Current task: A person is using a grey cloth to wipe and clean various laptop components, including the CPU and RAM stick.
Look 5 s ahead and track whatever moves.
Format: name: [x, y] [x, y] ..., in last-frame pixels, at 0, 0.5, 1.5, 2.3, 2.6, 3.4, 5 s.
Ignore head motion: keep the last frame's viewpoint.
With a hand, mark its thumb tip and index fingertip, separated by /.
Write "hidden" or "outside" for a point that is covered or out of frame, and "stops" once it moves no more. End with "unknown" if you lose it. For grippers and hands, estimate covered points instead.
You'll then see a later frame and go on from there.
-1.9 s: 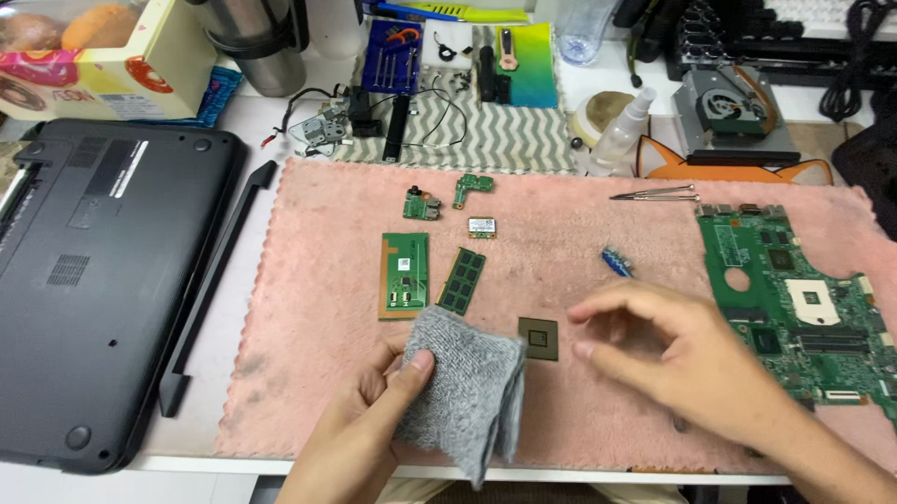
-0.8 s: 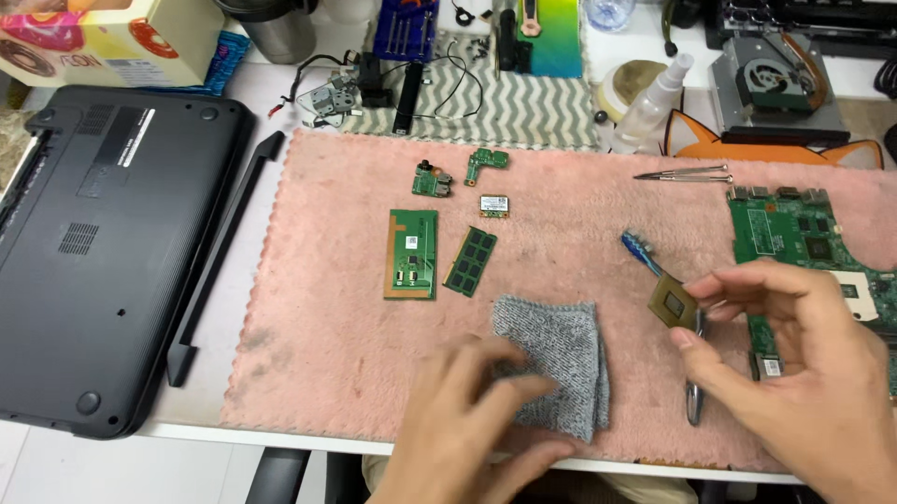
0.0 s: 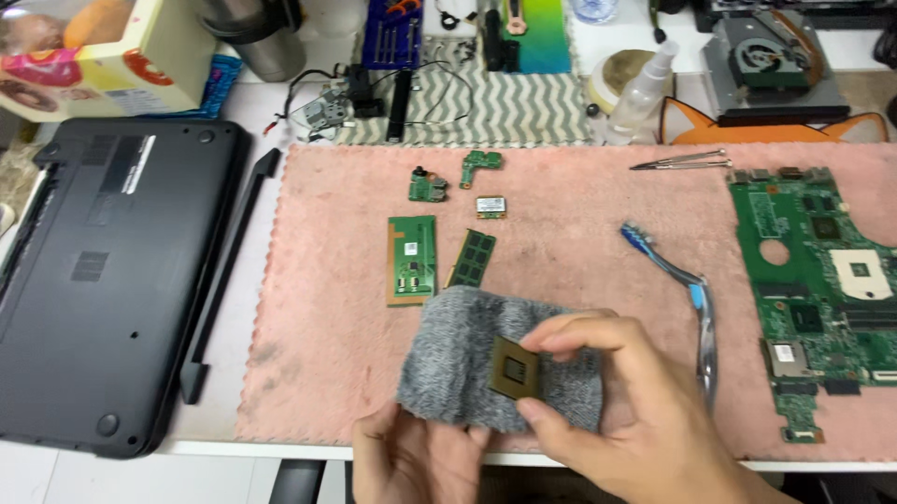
grey knitted cloth: [484, 357] [473, 359] [469, 362] [467, 353] [466, 362] [472, 367] [495, 375]
square brown CPU chip: [514, 368] [472, 360] [474, 374] [479, 367] [486, 367] [495, 361] [542, 198]
left hand: [393, 406]/[425, 363] [440, 396]/[478, 365] [420, 385]/[478, 352] [420, 383]/[476, 346] [426, 388]/[480, 350] [433, 396]/[479, 362] [474, 430]/[428, 409]
right hand: [528, 408]/[552, 351] [477, 391]/[461, 335] [487, 410]/[466, 334] [467, 395]/[469, 351] [476, 391]/[462, 365] [476, 378]/[468, 350] [508, 215]/[497, 204]

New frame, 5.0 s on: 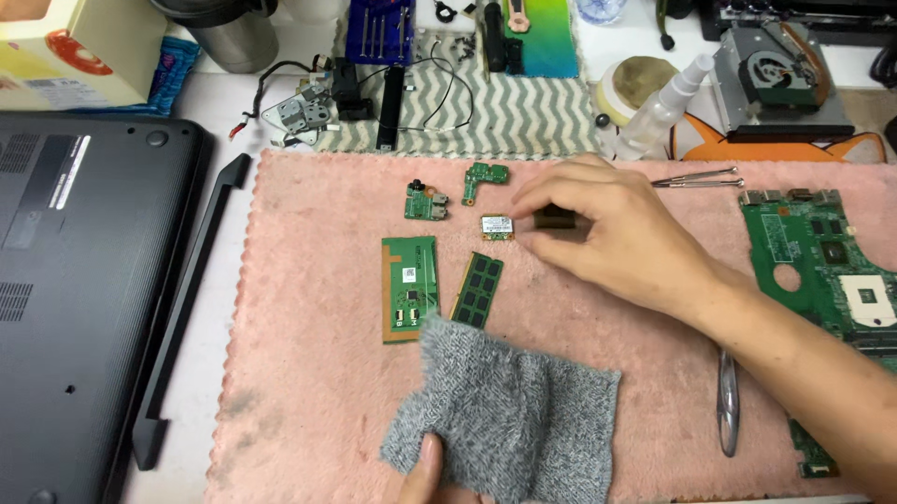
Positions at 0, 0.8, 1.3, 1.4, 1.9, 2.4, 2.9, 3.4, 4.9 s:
grey knitted cloth: [505, 413] [507, 409] [500, 421] [494, 423] [522, 441] [530, 425] [538, 406] [558, 410] [539, 403]
small Wi-Fi card with white label: [496, 227] [508, 240] [485, 421] [487, 431] hidden hidden hidden hidden hidden
left hand: [485, 481]/[429, 453] [428, 438]/[464, 389] [372, 439]/[467, 396] [419, 431]/[464, 401] [514, 478]/[506, 400] [514, 440]/[519, 412] [514, 405]/[555, 405] [528, 428]/[569, 412] [475, 398]/[514, 365]
right hand: [524, 239]/[512, 226] [524, 271]/[520, 235] [500, 454]/[502, 415] [498, 469]/[503, 421] outside/[533, 466] [575, 466]/[563, 455] [574, 444]/[574, 419] [594, 419]/[597, 424] [503, 195]/[488, 166]

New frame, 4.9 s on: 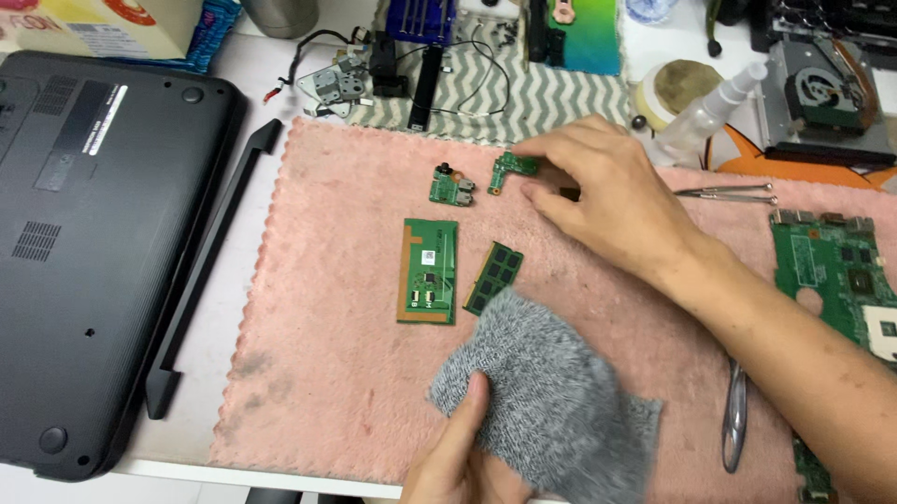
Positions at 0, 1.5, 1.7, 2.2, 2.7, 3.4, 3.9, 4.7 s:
grey knitted cloth: [544, 399] [536, 418] [525, 421] [524, 415] [533, 423] [526, 418] [563, 413] [618, 390]
L-shaped green USB board: [513, 167] [579, 400] [535, 387] [540, 376] [559, 358] [536, 410] [551, 380] [589, 375]
left hand: [482, 387]/[522, 360] [486, 395]/[533, 359] [484, 401]/[523, 352] [488, 402]/[527, 350] [485, 403]/[524, 353] [493, 408]/[532, 364] [559, 406]/[551, 356] [637, 411]/[623, 390]
right hand: [529, 189]/[516, 158] [573, 401]/[568, 385] [533, 379]/[528, 359] [541, 369]/[534, 347] [562, 339]/[561, 327] [560, 409]/[566, 384] [622, 426]/[595, 406] [647, 386]/[639, 393]

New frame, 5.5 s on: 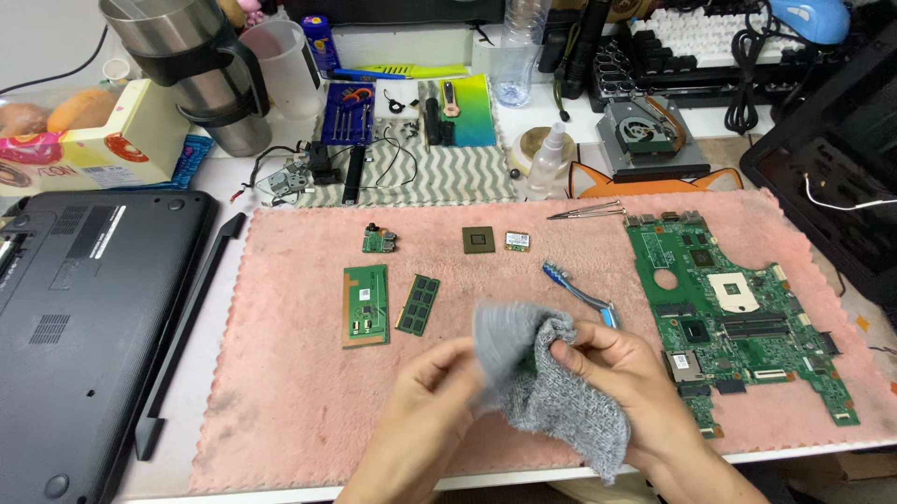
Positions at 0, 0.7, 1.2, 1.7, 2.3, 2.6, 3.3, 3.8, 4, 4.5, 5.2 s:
grey knitted cloth: [549, 381] [558, 421] [529, 367] [498, 365] [515, 365] stops
small Wi-Fi card with white label: [517, 241] [517, 241] [517, 241] [517, 241] hidden hidden hidden hidden hidden [519, 237] [436, 234]
L-shaped green USB board: [524, 365] [524, 353] [523, 343] [525, 350] [469, 229] [438, 216] stops
left hand: [499, 366]/[511, 360] [539, 429]/[514, 404] [480, 352]/[515, 366] [508, 366]/[524, 336] [492, 355]/[513, 349] [501, 367]/[502, 355] [504, 369]/[503, 357] [499, 365]/[505, 354] [502, 366]/[505, 352] [502, 362]/[515, 347] [503, 361]/[507, 356]
right hand: [556, 359]/[551, 347] [564, 407]/[548, 380] [587, 339]/[577, 323] [529, 367]/[518, 333] [467, 227]/[456, 215] [432, 214]/[430, 210] [465, 240]/[463, 212] [479, 238]/[462, 204] [481, 234]/[460, 202] [522, 249]/[511, 223] [442, 244]/[427, 219]

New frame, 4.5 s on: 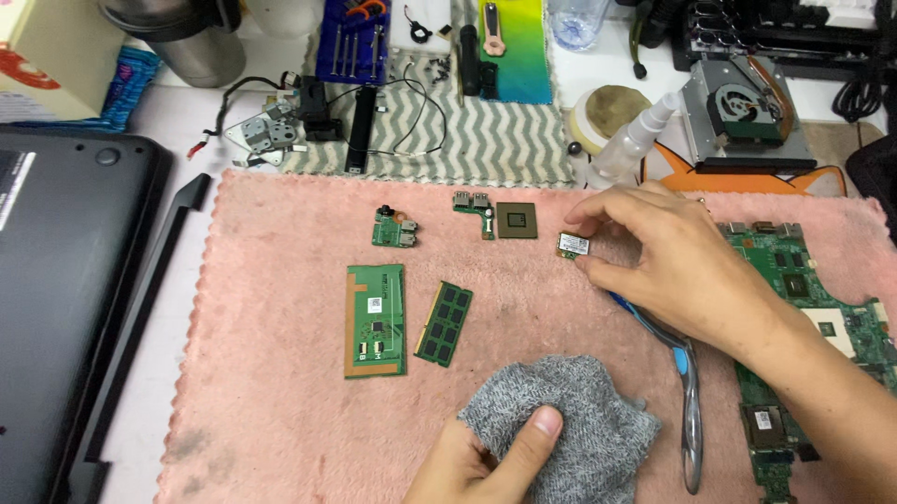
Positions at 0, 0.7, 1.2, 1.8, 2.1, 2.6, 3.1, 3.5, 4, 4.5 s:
grey knitted cloth: [563, 424] [567, 420] [567, 418] [556, 408] [546, 428] [562, 439] [563, 450] [551, 453] [540, 467] [543, 488]
small Wi-Fi card with white label: [573, 245] [465, 231] stops
green audio jack and USB board: [394, 228] [394, 228] [394, 228] [401, 233] [518, 307] [581, 381] [543, 370] [543, 376] [522, 376] [514, 387]
left hand: [552, 428]/[563, 397] [551, 423]/[549, 403] [552, 424]/[545, 395] [536, 406]/[558, 391] [447, 379]/[534, 344] [515, 410]/[563, 382] [540, 423]/[545, 401] [541, 422]/[555, 399] [543, 437]/[535, 407] [540, 444]/[546, 443]
right hand: [582, 269]/[572, 232] [478, 254]/[462, 219] [474, 252]/[462, 223] [406, 261]/[394, 233] [552, 353]/[534, 303] [626, 446]/[635, 412] [613, 469]/[606, 431] [613, 483]/[612, 467] outside/[604, 485] outside/[590, 500]

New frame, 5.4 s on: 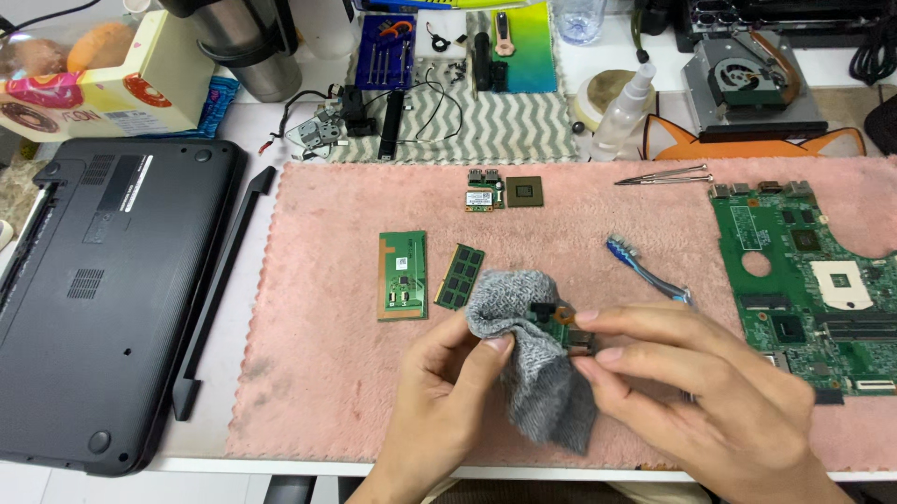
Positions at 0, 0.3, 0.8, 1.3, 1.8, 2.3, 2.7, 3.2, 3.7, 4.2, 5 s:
grey knitted cloth: [533, 357] [530, 362] [524, 364] [535, 358] [531, 366] [532, 357] [529, 370] [502, 344] [523, 340] [556, 365] [537, 352]
green audio jack and USB board: [563, 329] [552, 329] [561, 359] [560, 364] [560, 369] [576, 350] [569, 373] [598, 343] [564, 345] [606, 306] [690, 280]
left hand: [509, 344]/[532, 321] [533, 360]/[523, 323] [513, 350]/[527, 344] [541, 368]/[535, 329] [529, 360]/[537, 349] [536, 362]/[541, 330] [543, 374]/[552, 360] [421, 294]/[509, 277] [502, 331]/[531, 296] [522, 345]/[554, 315] [491, 330]/[520, 307]
right hand: [579, 383]/[607, 359] [580, 405]/[593, 375] [597, 428]/[593, 390] [586, 416]/[592, 384] [562, 416]/[574, 380] [587, 375]/[601, 320] [580, 392]/[581, 349] [627, 352]/[639, 316] [573, 341]/[573, 313] [622, 302]/[620, 271] [707, 284]/[662, 271]

